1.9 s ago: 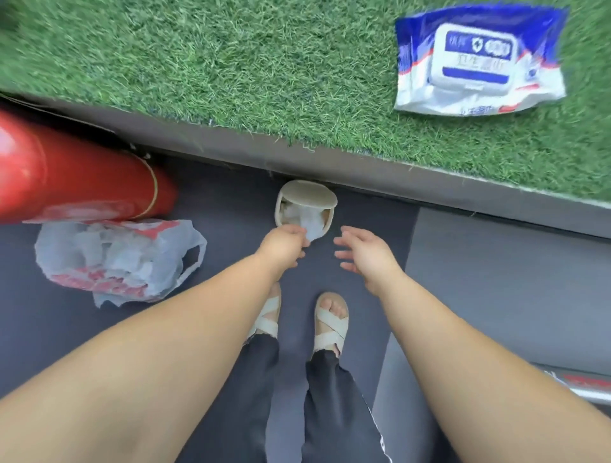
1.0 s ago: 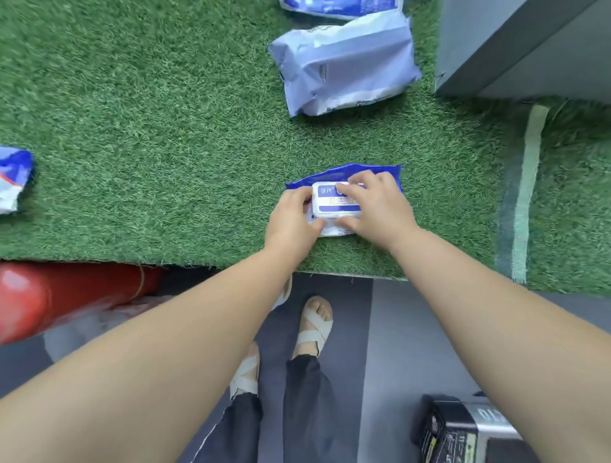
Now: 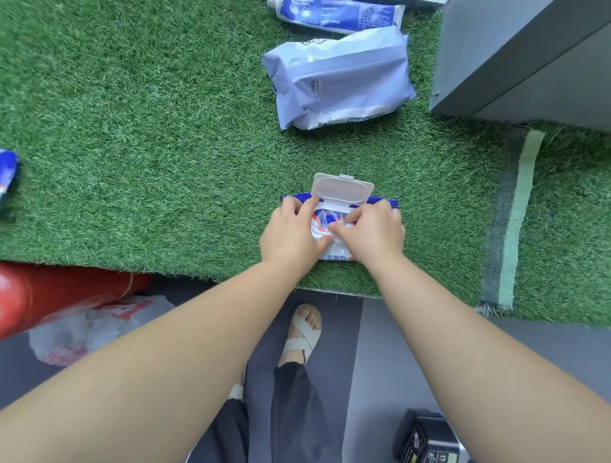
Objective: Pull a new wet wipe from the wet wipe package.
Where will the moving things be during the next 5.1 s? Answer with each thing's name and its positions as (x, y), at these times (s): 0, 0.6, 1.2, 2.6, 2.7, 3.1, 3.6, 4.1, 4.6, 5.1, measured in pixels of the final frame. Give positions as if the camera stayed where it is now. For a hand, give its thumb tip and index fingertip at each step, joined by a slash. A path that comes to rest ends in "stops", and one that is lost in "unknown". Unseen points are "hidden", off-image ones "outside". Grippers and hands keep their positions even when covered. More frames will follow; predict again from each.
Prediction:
blue and white wet wipe package: (336, 224) (336, 224) (339, 228) (343, 241) (343, 242) (346, 238) (346, 233) (347, 237) (341, 238) (337, 238)
white wet wipe sheet: hidden hidden hidden (342, 208) (350, 217) (407, 222) (391, 220) (392, 224) (421, 274) (402, 233)
left hand: (329, 230)/(313, 191) (332, 228)/(313, 194) (318, 213)/(315, 218) (337, 221)/(326, 209) (342, 217)/(339, 205) (324, 223)/(327, 223) (345, 258)/(340, 234) (356, 240)/(335, 234) (324, 226)/(324, 219) (351, 251)/(343, 246)
right hand: (330, 221)/(344, 217) (326, 222)/(335, 223) (342, 223)/(339, 220) (357, 196)/(361, 201) (349, 198)/(361, 199) (404, 205)/(411, 187) (366, 216)/(367, 204) (376, 223)/(370, 209) (354, 244)/(334, 224) (391, 223)/(382, 208)

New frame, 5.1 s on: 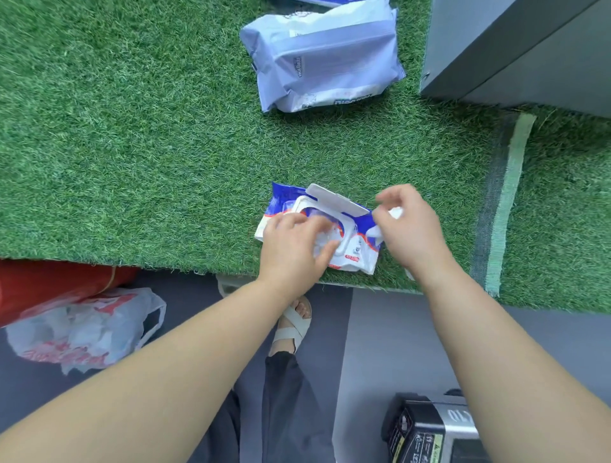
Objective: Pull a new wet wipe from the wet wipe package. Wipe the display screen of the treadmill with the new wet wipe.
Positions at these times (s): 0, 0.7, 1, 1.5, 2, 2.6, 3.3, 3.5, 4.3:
blue and white wet wipe package: (323, 227) (315, 224) (317, 202) (323, 220) (323, 220) hidden hidden hidden hidden
white wet wipe sheet: (390, 221) (401, 270) (363, 278) hidden hidden hidden hidden hidden hidden
left hand: (337, 241)/(330, 235) (295, 269)/(296, 243) (314, 230)/(307, 197) unknown
right hand: (378, 210)/(370, 196) (331, 252)/(318, 215) (348, 229)/(350, 232) unknown

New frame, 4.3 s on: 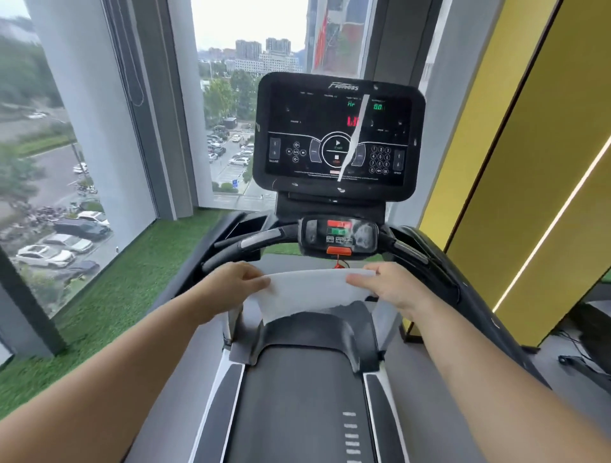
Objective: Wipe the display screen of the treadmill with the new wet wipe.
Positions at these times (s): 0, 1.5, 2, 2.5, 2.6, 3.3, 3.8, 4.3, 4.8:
white wet wipe sheet: (309, 291) (282, 184) (294, 160) (259, 169) (259, 170) (260, 147) (257, 138) (269, 126) (268, 128)
left hand: (270, 276)/(267, 289) (277, 164)/(288, 168) (257, 153)/(258, 150) (244, 163)/(254, 160) (245, 161)/(256, 158) (245, 158)/(251, 159) (247, 141)/(255, 145) (248, 126)/(254, 138) (248, 125)/(255, 138)
right hand: (343, 275)/(354, 286) (283, 169)/(277, 176) (291, 149)/(291, 151) (259, 162)/(251, 158) (256, 174)/(250, 157) (254, 165)/(249, 141) (253, 154)/(250, 131) (255, 141)/(256, 117) (256, 146)/(254, 122)

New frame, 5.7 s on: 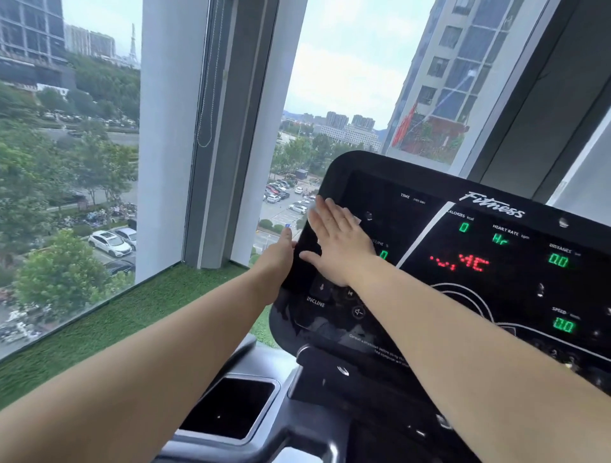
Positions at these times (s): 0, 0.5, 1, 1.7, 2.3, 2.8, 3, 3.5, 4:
white wet wipe sheet: (336, 220) (330, 220) (333, 205) (347, 168) (359, 163) (390, 169) (382, 168) (434, 176) (429, 178)
left hand: (286, 227)/(306, 246) (270, 241)/(293, 256) (287, 206)/(304, 226) (303, 194)/(305, 212) (314, 224)/(313, 215) (323, 213)/(315, 201) (330, 203)/(321, 184) (333, 210)/(323, 189) (345, 209)/(331, 184)
right hand: (300, 247)/(314, 202) (291, 251)/(306, 207) (303, 230)/(311, 189) (315, 189)/(329, 155) (333, 182)/(348, 150) (344, 179)/(370, 149) (349, 184)/(365, 152) (383, 183)/(414, 153) (393, 197)/(416, 162)

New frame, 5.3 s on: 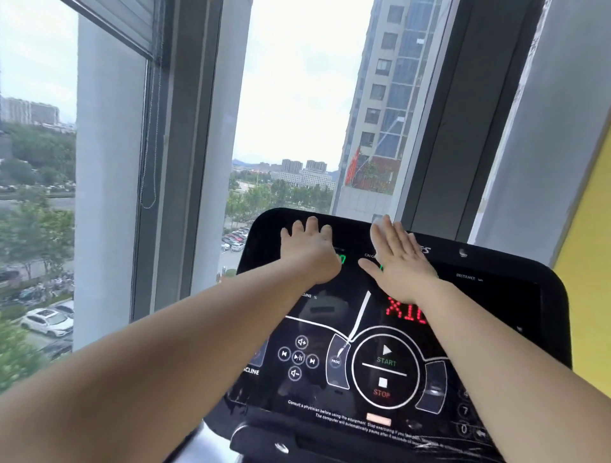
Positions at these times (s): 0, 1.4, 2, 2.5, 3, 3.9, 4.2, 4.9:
white wet wipe sheet: (390, 233) (440, 246) (449, 250) (454, 252) (454, 253) (460, 244) (474, 250) (510, 256)
left hand: (334, 251)/(326, 219) (359, 255)/(355, 226) (396, 264)/(397, 232) (406, 270)/(395, 234) (407, 271)/(395, 233) (409, 270)/(395, 235) (409, 270)/(395, 234) (452, 275)/(448, 245)
right hand: (360, 255)/(377, 221) (409, 263)/(429, 232) (423, 268)/(440, 236) (416, 267)/(444, 238) (425, 273)/(446, 237) (429, 257)/(449, 229) (445, 262)/(464, 234) (479, 266)/(495, 240)

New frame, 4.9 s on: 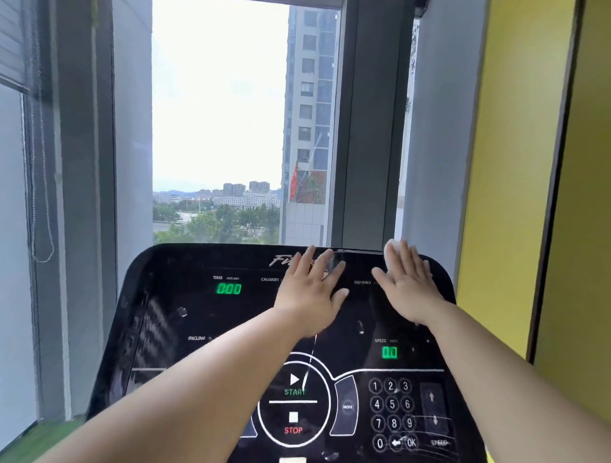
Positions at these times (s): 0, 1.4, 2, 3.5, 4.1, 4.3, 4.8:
white wet wipe sheet: (397, 254) (428, 282) (440, 274) (455, 362) (459, 401) (450, 341) (450, 336)
left hand: (346, 284)/(342, 253) (382, 295)/(377, 260) (389, 299)/(377, 261) (360, 381)/(348, 358) (370, 378)/(361, 330) (370, 379)/(360, 330) (361, 384)/(345, 353)
right hand: (372, 269)/(385, 241) (403, 302)/(422, 266) (414, 290)/(434, 258) (436, 389)/(449, 344) (445, 440)/(452, 384) (429, 364)/(444, 322) (430, 356)/(445, 316)

